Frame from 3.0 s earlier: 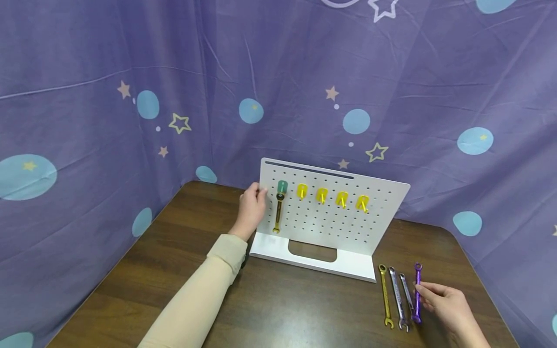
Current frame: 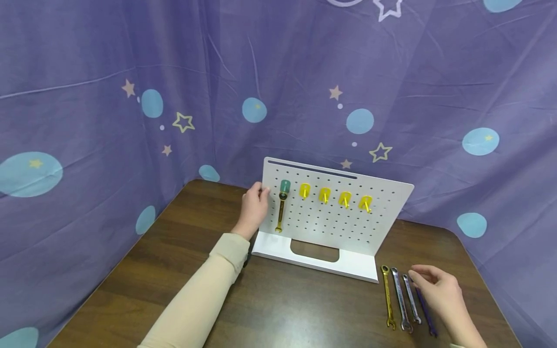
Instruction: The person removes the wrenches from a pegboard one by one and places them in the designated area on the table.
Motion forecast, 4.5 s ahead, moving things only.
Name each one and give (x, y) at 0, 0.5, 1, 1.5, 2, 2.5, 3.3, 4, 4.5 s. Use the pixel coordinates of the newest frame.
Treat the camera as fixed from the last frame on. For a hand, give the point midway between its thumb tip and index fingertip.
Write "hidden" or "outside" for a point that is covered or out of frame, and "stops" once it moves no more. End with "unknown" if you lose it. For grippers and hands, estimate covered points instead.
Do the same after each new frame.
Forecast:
right hand: (404, 270) (380, 258) (363, 250) (348, 246) (335, 244) (320, 241) (300, 235) (290, 231) (284, 225)

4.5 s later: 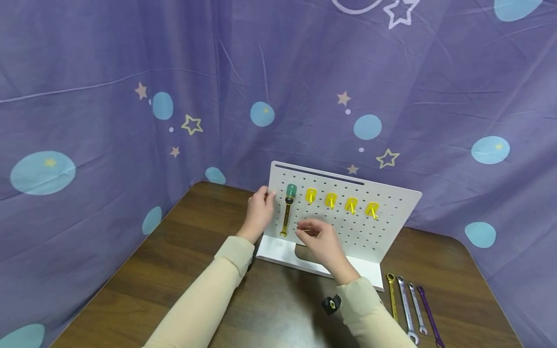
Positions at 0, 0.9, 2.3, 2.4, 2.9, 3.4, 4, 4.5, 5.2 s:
gold wrench: (286, 217) (286, 217) (284, 225) (285, 226) (286, 228) (284, 229) (284, 228) (292, 231) (309, 239)
right hand: (289, 228) (285, 218) (277, 219) (278, 219) (278, 222) (277, 222) (277, 220) (284, 225) (301, 234)

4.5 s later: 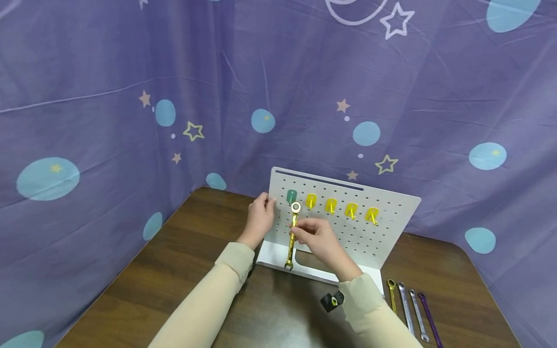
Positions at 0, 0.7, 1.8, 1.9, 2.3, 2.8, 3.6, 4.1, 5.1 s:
gold wrench: (292, 236) (309, 244) (333, 257) (335, 259) (342, 263) (349, 264) (365, 273) (376, 279) (398, 289)
right hand: (284, 229) (301, 239) (325, 252) (326, 253) (334, 256) (341, 258) (358, 266) (370, 270) (392, 278)

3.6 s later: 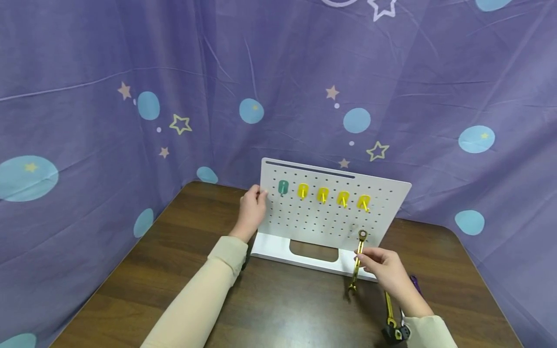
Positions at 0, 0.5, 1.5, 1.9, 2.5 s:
gold wrench: (358, 261) (369, 267) (391, 275) (401, 278) (420, 290)
right hand: (351, 254) (363, 258) (384, 265) (395, 269) (412, 279)

